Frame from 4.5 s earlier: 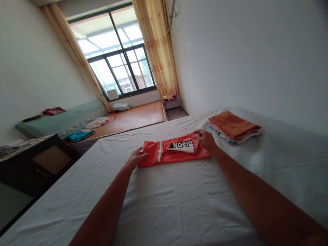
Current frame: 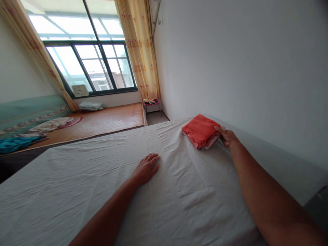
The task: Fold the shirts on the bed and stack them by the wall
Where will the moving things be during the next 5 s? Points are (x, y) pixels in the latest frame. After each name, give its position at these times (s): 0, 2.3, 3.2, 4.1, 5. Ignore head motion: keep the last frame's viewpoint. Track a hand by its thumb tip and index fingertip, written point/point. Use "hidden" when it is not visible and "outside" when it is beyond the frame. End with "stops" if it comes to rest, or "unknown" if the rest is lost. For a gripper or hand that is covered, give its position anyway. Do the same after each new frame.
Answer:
red BISON T-shirt: (201, 128) outside outside stops
rust-brown shirt: (207, 132) (207, 132) (60, 194) outside outside
light pink shirt: (210, 143) (77, 194) (85, 203) outside outside
off-white shirt: hidden hidden hidden (27, 232) (54, 224)
teal and pink patterned shirt: hidden (38, 187) (24, 216) stops
left hand: (158, 166)/(161, 158) outside outside outside outside
right hand: (215, 127)/(216, 127) (82, 143)/(83, 142) (81, 186)/(85, 183) outside (77, 200)/(80, 200)

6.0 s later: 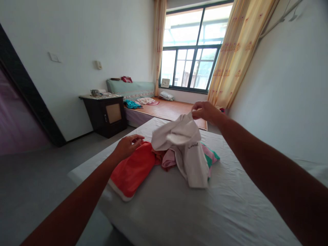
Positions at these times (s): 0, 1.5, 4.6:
red BISON T-shirt: (134, 170) (153, 127) (154, 156)
off-white shirt: (184, 145) (186, 146) (200, 132)
left hand: (143, 140)/(144, 139) (147, 100)/(145, 99) (157, 140)/(154, 136)
right hand: (192, 108)/(195, 108) (215, 157)/(214, 154) (204, 160)/(200, 157)

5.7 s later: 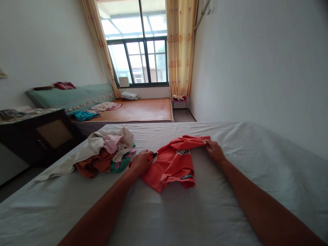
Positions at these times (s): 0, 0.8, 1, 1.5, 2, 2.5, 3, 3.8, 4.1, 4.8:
red BISON T-shirt: (173, 164) (183, 178) (183, 178) (182, 169) (176, 164) (178, 167) (178, 161) (180, 158) (179, 158) (190, 167)
left hand: (152, 159)/(155, 155) (165, 164)/(168, 156) (169, 165)/(174, 160) (150, 135)/(149, 135) (159, 126)/(158, 121) (164, 157)/(167, 145) (153, 147)/(154, 139) (147, 149)/(147, 145) (146, 150)/(148, 147) (149, 159)/(151, 160)
right hand: (205, 145)/(202, 142) (224, 144)/(219, 141) (220, 144)/(217, 140) (222, 141)/(218, 138) (225, 144)/(220, 135) (199, 156)/(193, 152) (224, 175)/(225, 177) (211, 122)/(214, 123) (219, 141)/(223, 141) (252, 172)/(259, 178)

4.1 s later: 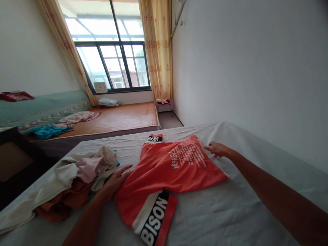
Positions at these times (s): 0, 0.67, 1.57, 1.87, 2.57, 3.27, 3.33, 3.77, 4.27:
red BISON T-shirt: (169, 172) (181, 179) (179, 170) (175, 166) (173, 168) (174, 159) (174, 159) (172, 160) (171, 161)
left hand: (133, 171)/(135, 166) (137, 182)/(140, 180) (139, 140)/(143, 134) (141, 148)/(144, 142) (138, 222)/(146, 224) unknown
right hand: (204, 147)/(208, 146) (235, 174)/(240, 177) (200, 128)/(201, 128) (194, 134)/(194, 131) (228, 176)/(223, 178) (212, 145)/(214, 145) (211, 148)/(215, 146) (212, 154)/(209, 149) (200, 164)/(195, 157)

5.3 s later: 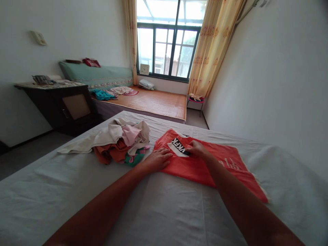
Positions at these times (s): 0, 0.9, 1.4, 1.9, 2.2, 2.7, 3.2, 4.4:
red BISON T-shirt: (208, 163) (207, 163) (198, 162) (201, 165) (201, 163) (202, 169) (199, 167) (207, 169)
left hand: (169, 163)/(174, 156) (174, 164)/(176, 154) (174, 149)/(173, 149) (175, 130)/(174, 130) (177, 132)/(178, 129) (170, 148)/(169, 147) (171, 161)/(177, 151) (168, 157)/(171, 150)
right hand: (184, 149)/(186, 148) (179, 170)/(175, 157) (222, 156)/(217, 152) (230, 149)/(230, 149) (247, 155)/(248, 155) (238, 170)/(232, 168) (222, 178)/(216, 170) (194, 166)/(194, 156)

